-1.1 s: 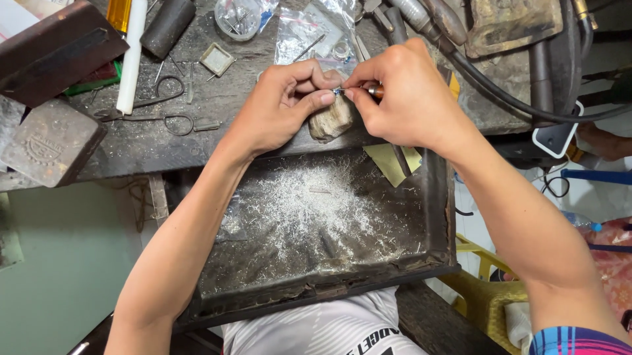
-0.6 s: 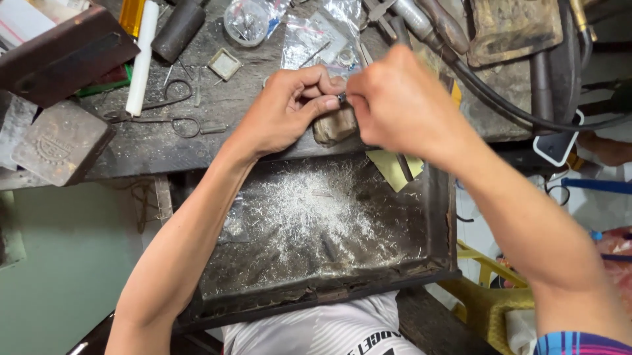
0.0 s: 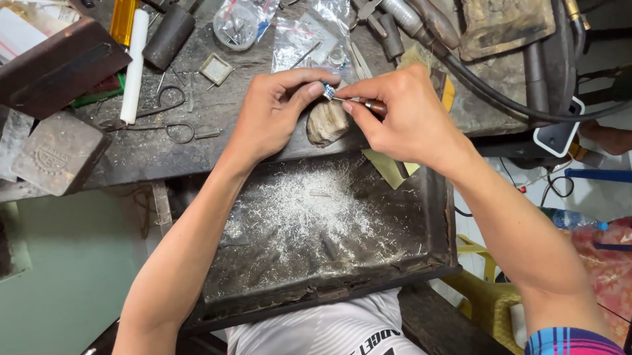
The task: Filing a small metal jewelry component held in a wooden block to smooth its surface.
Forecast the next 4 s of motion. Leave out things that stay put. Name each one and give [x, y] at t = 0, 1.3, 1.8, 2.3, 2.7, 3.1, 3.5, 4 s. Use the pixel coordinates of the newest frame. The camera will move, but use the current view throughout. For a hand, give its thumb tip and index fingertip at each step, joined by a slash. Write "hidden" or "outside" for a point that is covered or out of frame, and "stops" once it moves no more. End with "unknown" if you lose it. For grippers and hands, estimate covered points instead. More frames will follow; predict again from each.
left hand: [322, 85]/[337, 79] [329, 104]/[318, 104] stops
right hand: [345, 105]/[335, 97] [353, 104]/[347, 104] [353, 106]/[346, 104] [352, 103]/[350, 112] [351, 103]/[343, 103] [353, 102]/[351, 112] stops

